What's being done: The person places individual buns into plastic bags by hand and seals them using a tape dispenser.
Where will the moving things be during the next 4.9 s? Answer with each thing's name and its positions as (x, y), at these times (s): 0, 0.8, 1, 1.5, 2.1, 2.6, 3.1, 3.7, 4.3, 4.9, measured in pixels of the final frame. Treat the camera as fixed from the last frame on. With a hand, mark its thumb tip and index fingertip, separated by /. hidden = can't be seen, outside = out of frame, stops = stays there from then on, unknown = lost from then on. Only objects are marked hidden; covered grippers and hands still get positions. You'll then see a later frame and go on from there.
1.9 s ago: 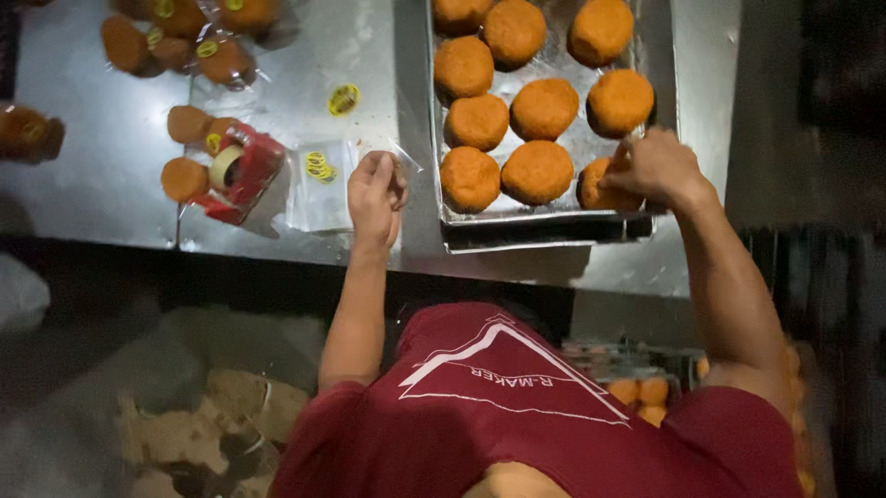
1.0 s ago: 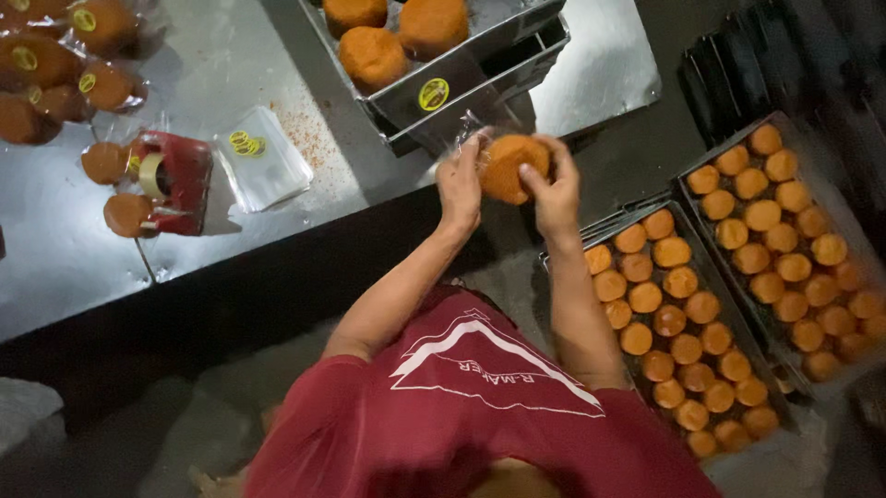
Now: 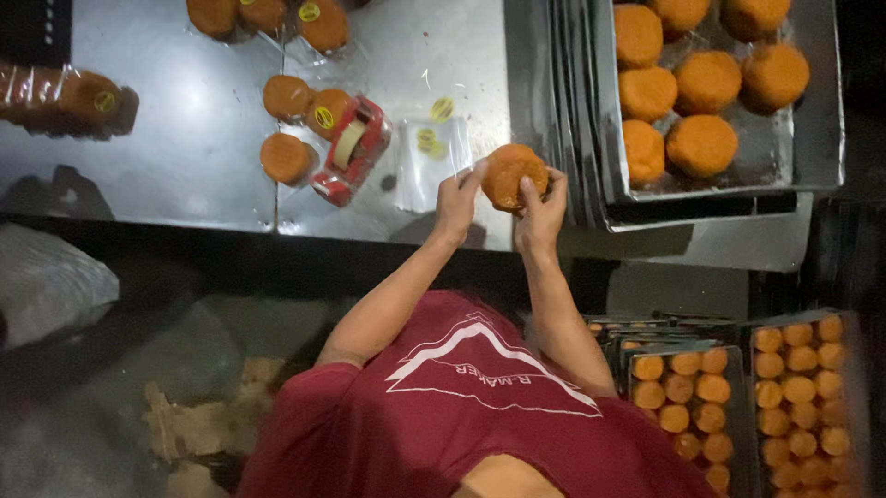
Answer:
round orange bun: (514, 177) (507, 158) (504, 163) (504, 142) hidden hidden hidden hidden hidden hidden
round orange bun: (641, 151) (641, 151) (641, 151) (641, 151) (680, 160) (711, 168) (533, 166) (503, 155) (511, 162) hidden
round orange bun: (647, 93) (647, 93) (647, 93) (647, 93) (647, 93) (647, 93) (647, 93) (647, 93) (647, 93) (670, 114)
clear plastic bag with yellow sticker: (468, 134) (475, 133) (484, 126) (502, 138) hidden hidden hidden hidden hidden hidden
clear plastic bag with yellow sticker: hidden hidden hidden (450, 179) (422, 157) (427, 114) (468, 115) (486, 122) (494, 165) hidden
left hand: (483, 162)/(490, 169) (507, 169)/(496, 166) (496, 146)/(493, 127) (511, 179)/(501, 172) (414, 190)/(412, 192) (446, 149)/(450, 151) (489, 150)/(501, 151) (497, 150)/(503, 154) (453, 185)/(434, 168) (417, 167)/(417, 167)
right hand: (522, 184)/(536, 171) (521, 177)/(532, 156) (513, 180)/(523, 158) (535, 166)/(530, 138) (638, 124)/(642, 108) (690, 171)/(735, 146) (522, 174)/(538, 145) (510, 168)/(520, 150) (541, 155)/(526, 145) (663, 117)/(684, 101)

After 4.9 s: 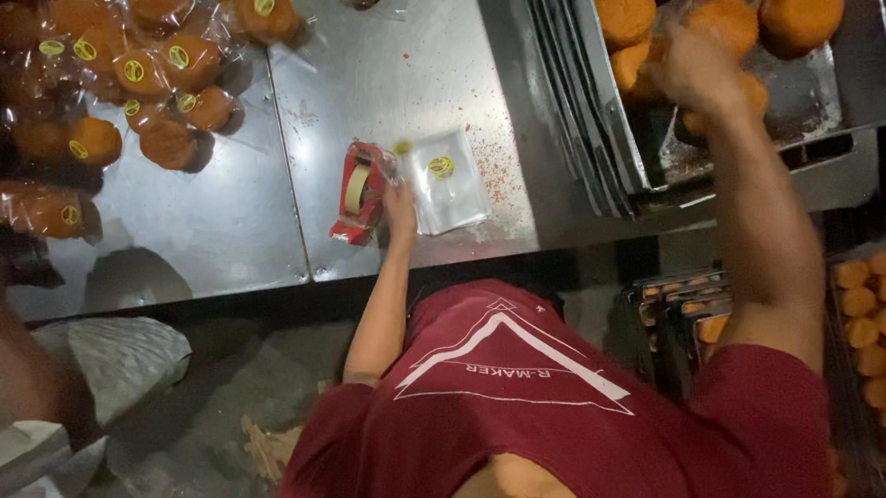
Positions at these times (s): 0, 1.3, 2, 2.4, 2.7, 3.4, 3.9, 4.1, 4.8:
round orange bun: (640, 69) (478, 147) (471, 154) (501, 175) (498, 156) hidden hidden hidden hidden
round orange bun: (737, 102) (737, 102) (737, 102) (737, 102) (737, 102) (716, 129) (521, 167) (506, 169) (488, 165)
clear plastic bag with yellow sticker: (400, 160) (455, 125) (471, 150) (504, 176) (496, 157) hidden hidden hidden hidden
clear plastic bag with yellow sticker: hidden hidden hidden (456, 189) (438, 186) (427, 156) (441, 134) (435, 142) (461, 147)
left hand: (411, 182)/(411, 181) (480, 144)/(476, 134) (504, 170)/(496, 160) (442, 200)/(421, 192) (420, 201)/(420, 205) (435, 183)/(442, 186) (464, 144)/(483, 138) (460, 149)/(478, 142) (489, 159)/(489, 150)
right hand: (646, 67)/(665, 43) (501, 163)/(499, 143) (516, 154)/(495, 146) (508, 157)/(504, 152) (507, 147)/(491, 133) (727, 124)/(757, 103) (526, 170)/(540, 129) (511, 163)/(521, 132) (498, 165)/(504, 139)

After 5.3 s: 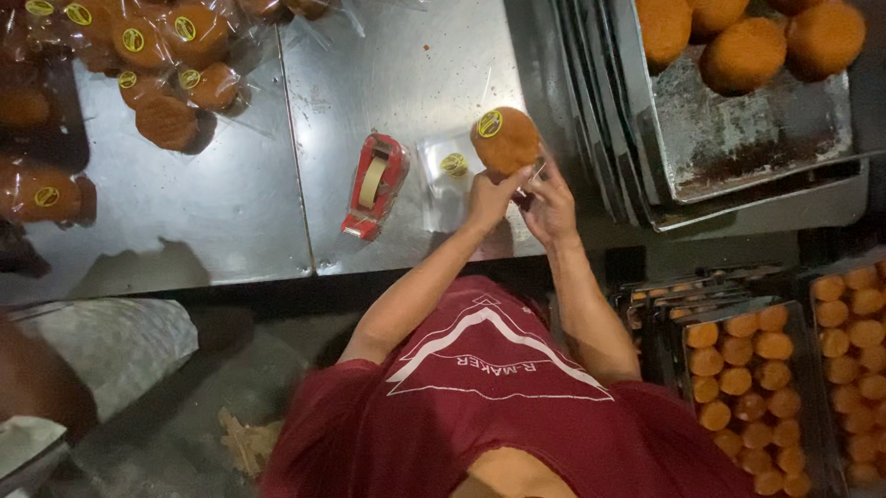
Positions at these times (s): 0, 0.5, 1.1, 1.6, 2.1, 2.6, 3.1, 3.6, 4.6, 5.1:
red tape dispenser: (375, 185) (367, 188) (346, 179) (360, 187) stops
round orange bun: (662, 26) (662, 26) (670, 44) (552, 148) (509, 177) (496, 147) (497, 138) (488, 145) (500, 136) hidden
clear plastic bag with yellow sticker: hidden (462, 184) (406, 159) (436, 124) (448, 118) (474, 116) (487, 106) (469, 126) (497, 133) hidden
left hand: (526, 171)/(523, 172) (424, 170)/(395, 153) (402, 174)/(408, 184) (446, 142)/(459, 144) (474, 147)/(477, 145) (492, 145)/(491, 144) (490, 134)/(490, 124) (487, 144)/(490, 136) (498, 188)/(482, 175) (419, 177)/(414, 175)
right hand: (533, 175)/(533, 143) (505, 130)/(493, 116) (651, 48)/outside (545, 157)/(565, 114) (504, 176)/(514, 149) (505, 172)/(512, 148) (503, 177)/(518, 134) (513, 170)/(525, 139) (538, 141)/(527, 124) (597, 99)/(598, 70)

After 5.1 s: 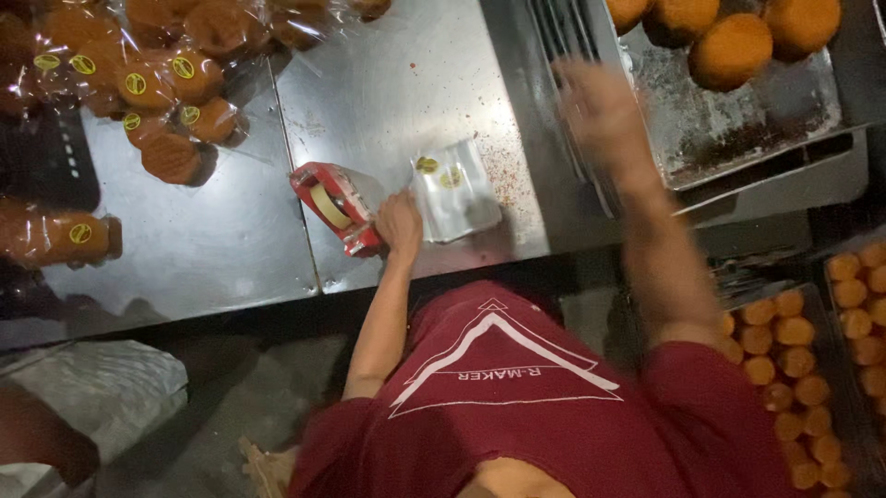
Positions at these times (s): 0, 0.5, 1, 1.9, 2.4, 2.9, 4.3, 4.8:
round orange bun: (730, 51) (639, 117) (612, 143) (456, 175) (469, 181) hidden hidden hidden
round orange bun: (624, 10) (624, 10) (624, 10) (624, 10) (624, 10) (630, 15) (472, 143) (293, 96)
clear plastic bag with yellow sticker: (422, 178) (378, 163) (367, 160) (439, 146) (474, 178) hidden hidden hidden
clear plastic bag with yellow sticker: hidden hidden hidden hidden (438, 199) (396, 182) (468, 145) (293, 96)
left hand: (409, 193)/(405, 191) (391, 178)/(393, 182) (389, 172)/(404, 171) (466, 172)/(463, 169) (435, 203)/(397, 199) (403, 198)/(407, 206) (491, 194)/(481, 187) (408, 202)/(406, 204)
right hand: (571, 104)/(570, 76) (639, 106)/(660, 87) (610, 133)/(633, 86) (489, 168)/(498, 145) (495, 151)/(487, 138) outside (512, 142)/(498, 128) (619, 44)/(626, 14)

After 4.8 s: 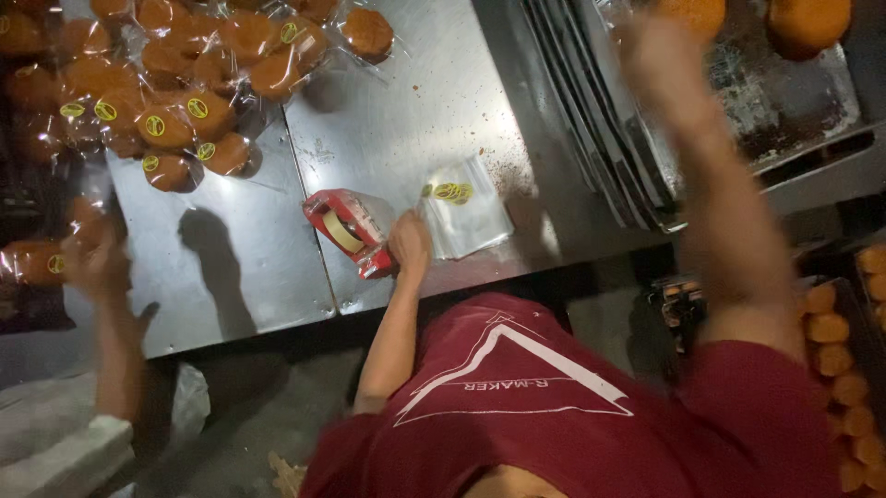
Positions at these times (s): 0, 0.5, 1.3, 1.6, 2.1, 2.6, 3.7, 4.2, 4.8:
round orange bun: (692, 15) (673, 25) (505, 181) (510, 174) (479, 162) (484, 149) hidden hidden hidden
round orange bun: hidden hidden hidden hidden hidden hidden hidden outside (474, 176)
clear plastic bag with yellow sticker: (431, 201) (423, 157) (445, 142) (468, 138) (459, 132) (483, 143) hidden hidden hidden
clear plastic bag with yellow sticker: hidden hidden hidden hidden hidden hidden (430, 192) (377, 162) (424, 166)
left hand: (415, 212)/(414, 214) (437, 175)/(441, 174) (473, 160)/(473, 155) (493, 164)/(485, 155) (481, 157)/(481, 157) (496, 179)/(484, 172) (427, 210)/(436, 222) (417, 178)/(421, 175) (471, 171)/(475, 172)
right hand: (608, 48)/(613, 18) (679, 21)/outside (501, 183)/(512, 153) (511, 171)/(531, 150) (495, 189)/(514, 151) (509, 175)/(513, 146) unknown

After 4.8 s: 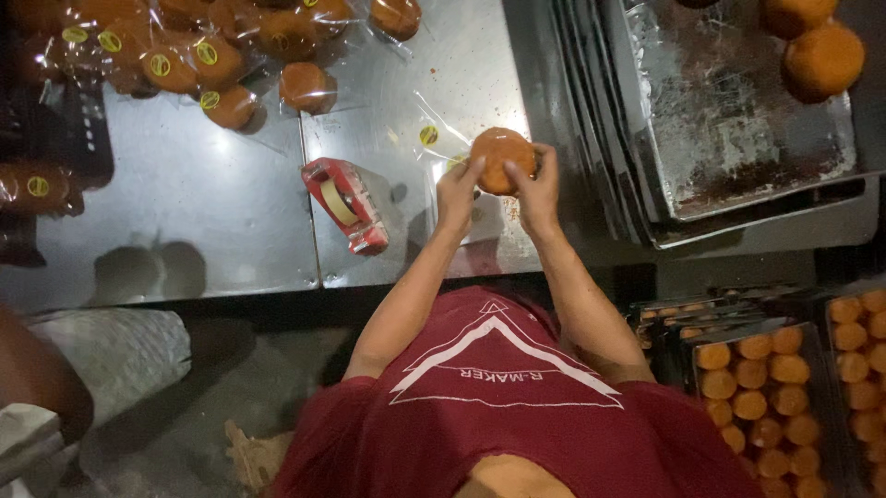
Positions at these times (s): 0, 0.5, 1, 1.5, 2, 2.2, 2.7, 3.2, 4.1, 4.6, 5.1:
round orange bun: (503, 160) (487, 146) (497, 157) (428, 105) (243, 173) stops
round orange bun: hidden hidden (751, 9) (751, 9) (728, 12) (692, 73) (690, 145) (513, 172) (472, 165) (490, 180) hidden
clear plastic bag with yellow sticker: (454, 142) (470, 127) (490, 151) (428, 105) (251, 174) stops
clear plastic bag with yellow sticker: hidden hidden hidden (464, 184) (435, 181) (413, 166) (415, 139) (446, 145) (455, 137) (491, 176) hidden
clear plastic bag with yellow sticker: hidden hidden hidden hidden hidden hidden hidden hidden hidden (457, 192) (402, 174)
left hand: (480, 159)/(481, 162) (494, 159)/(488, 156) (516, 191)/(499, 187) (444, 182)/(432, 184) (416, 192)/(413, 194) (419, 186)/(418, 191) (432, 165)/(440, 167) (466, 156)/(485, 152) (482, 161)/(482, 154) (444, 200)/(420, 188) (405, 189)/(401, 191)
right hand: (505, 169)/(523, 144) (501, 170)/(505, 142) (527, 156)/(517, 139) (449, 114)/(449, 92) (706, 5)/outside (695, 55)/(731, 51) (688, 149)/(722, 119) (511, 180)/(526, 148) (513, 171)/(506, 152) (494, 145)/(487, 144) (769, 83)/(763, 76)

